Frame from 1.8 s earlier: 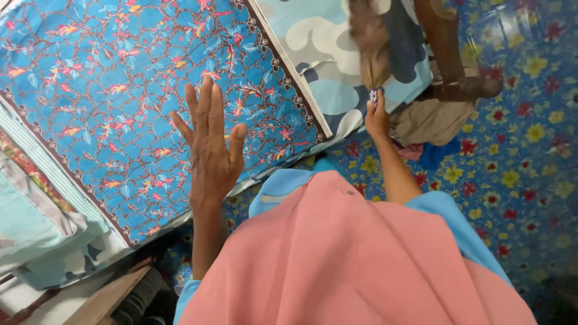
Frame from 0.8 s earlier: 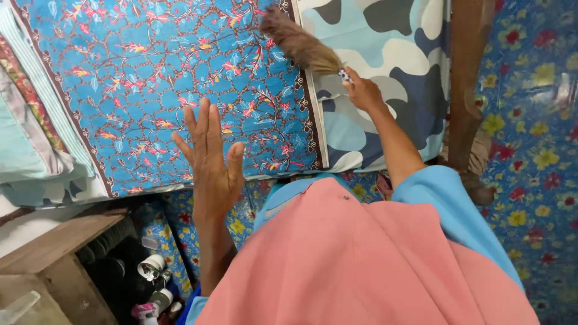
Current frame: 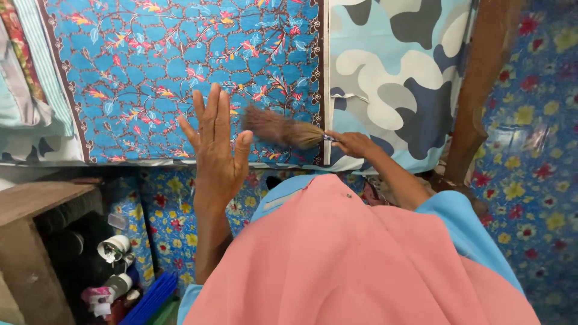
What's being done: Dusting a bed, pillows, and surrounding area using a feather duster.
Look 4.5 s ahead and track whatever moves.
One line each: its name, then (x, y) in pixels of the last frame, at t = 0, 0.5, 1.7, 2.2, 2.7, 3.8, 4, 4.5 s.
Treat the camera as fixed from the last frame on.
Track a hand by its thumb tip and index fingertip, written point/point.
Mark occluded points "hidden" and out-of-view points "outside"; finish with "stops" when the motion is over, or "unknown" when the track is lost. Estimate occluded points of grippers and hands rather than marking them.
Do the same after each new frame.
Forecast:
brown feather duster: (289, 131) (269, 106) (201, 127) (216, 65) (184, 51) (154, 122) (159, 29) (88, 42)
left hand: (250, 132)/(224, 94) (173, 183)/(140, 153) (75, 253)/(26, 246) (77, 226)/(25, 215) (68, 198)/(19, 184) (41, 158)/outside (13, 167)/outside outside
right hand: (334, 144)/(326, 129) (305, 146)/(302, 129) (238, 153)/(235, 137) (240, 111)/(245, 93) (228, 94)/(226, 76) (201, 127)/(194, 116) (187, 79)/(188, 60) (140, 74)/(137, 57)

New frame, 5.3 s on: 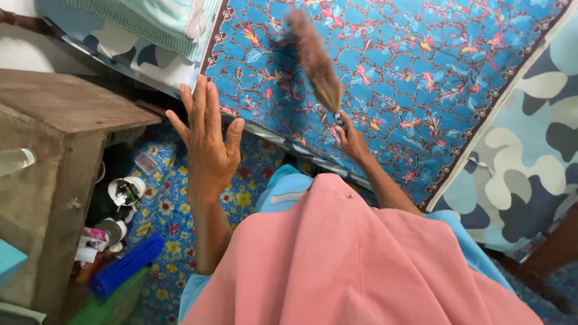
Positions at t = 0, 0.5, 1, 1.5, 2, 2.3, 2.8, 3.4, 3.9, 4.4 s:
brown feather duster: (318, 67) (324, 133) (333, 192) (467, 216) (408, 188) (471, 218) (464, 186) (424, 155) (405, 151) (514, 145)
left hand: (241, 120)/(210, 83) (315, 194)/(291, 157) (394, 227)/(379, 189) (435, 248)/(430, 208) (434, 249)/(431, 206) (437, 242)/(438, 201) (463, 231)/(470, 193) (500, 228)/(504, 189) (496, 214)/(496, 175) (512, 192)/(512, 152)
right hand: (333, 130)/(336, 113) (355, 179)/(354, 162) (372, 219)/(368, 202) (428, 226)/(438, 227) (404, 230)/(412, 222) (433, 232)/(444, 233) (437, 219)/(446, 216) (427, 199)/(434, 188) (425, 193)/(429, 178) (476, 177)/(489, 172)

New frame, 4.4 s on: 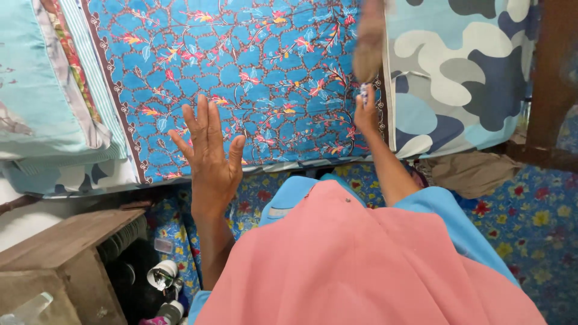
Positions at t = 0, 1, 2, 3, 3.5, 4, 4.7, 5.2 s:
brown feather duster: (368, 43) (377, 85) (428, 103) (320, 134) (263, 167) (261, 171) (228, 157) (214, 109)
left hand: (243, 137)/(212, 103) (316, 119)/(299, 75) (374, 130)/(365, 83) (248, 217)/(217, 192) (195, 248)/(163, 230) (185, 235)/(156, 217) (158, 204)/(124, 189) (118, 196)/(85, 183)
right hand: (358, 95)/(370, 82) (393, 138)/(400, 124) (422, 170)/(435, 154) (347, 180)/(347, 163) (307, 187)/(300, 174) (309, 179)/(303, 164) (274, 156)/(264, 144) (254, 134)/(250, 119)

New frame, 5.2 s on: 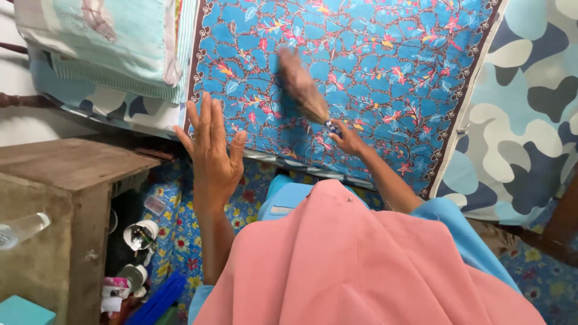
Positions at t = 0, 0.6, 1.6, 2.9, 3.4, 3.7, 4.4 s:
brown feather duster: (304, 89) (277, 43) (312, 45) (331, 120) (331, 107) (260, 158) (255, 131)
left hand: (242, 132)/(215, 100) (193, 113)/(164, 82) (197, 115)/(162, 84) (309, 164)/(273, 120) (250, 215)/(212, 179) (216, 231)/(169, 201) (181, 228)/(132, 200)
right hand: (330, 133)/(332, 117) (309, 92)/(309, 76) (318, 100)/(323, 84) (348, 154)/(351, 141) (332, 154)/(338, 141) (305, 181)/(303, 165) (292, 163)/(291, 147)

